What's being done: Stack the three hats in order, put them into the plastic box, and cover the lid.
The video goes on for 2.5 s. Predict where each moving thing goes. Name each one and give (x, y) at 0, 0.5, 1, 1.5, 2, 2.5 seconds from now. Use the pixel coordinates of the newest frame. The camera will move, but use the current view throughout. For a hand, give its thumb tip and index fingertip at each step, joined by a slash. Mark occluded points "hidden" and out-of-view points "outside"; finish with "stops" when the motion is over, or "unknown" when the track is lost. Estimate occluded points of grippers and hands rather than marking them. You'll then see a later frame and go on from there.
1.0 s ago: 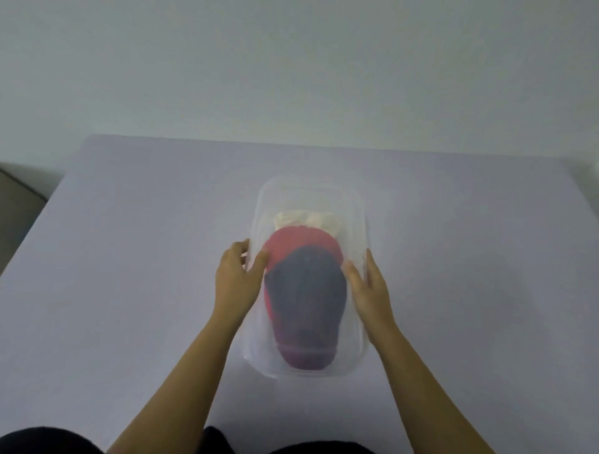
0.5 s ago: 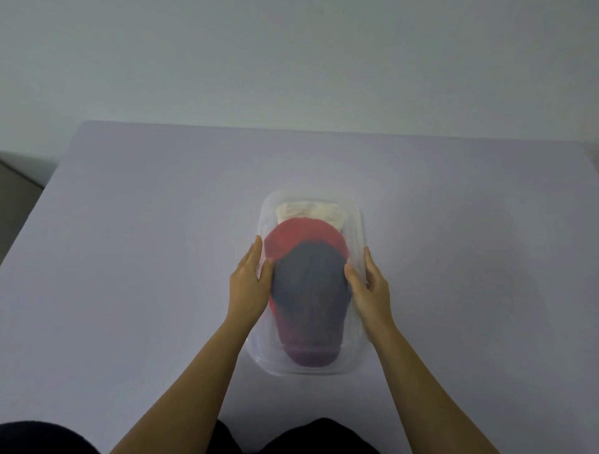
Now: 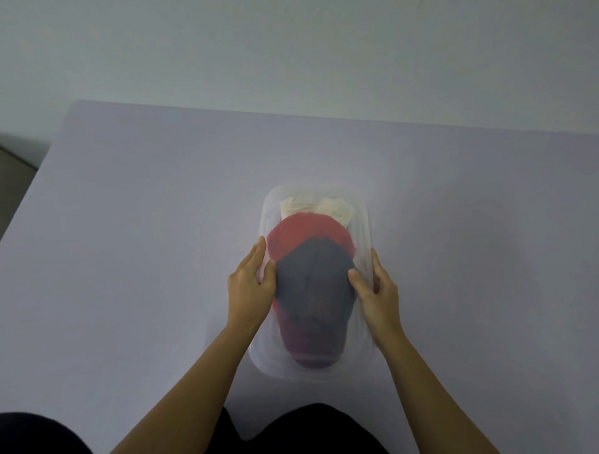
clear plastic lid: (314, 279) (314, 279) (315, 279) (315, 280) (358, 174) (360, 157)
clear plastic box with stacked hats: (314, 285) (314, 285) (314, 285) (315, 286) (355, 183) (357, 166)
left hand: (270, 258)/(259, 235) (272, 262)/(262, 238) (272, 262)/(261, 238) (281, 327)/(259, 297) (326, 200)/(317, 183) (334, 175)/(308, 162)
right hand: (351, 269)/(373, 247) (351, 274)/(372, 250) (348, 275)/(368, 250) (345, 332)/(368, 308) (381, 211)/(395, 202) (390, 186)/(409, 176)

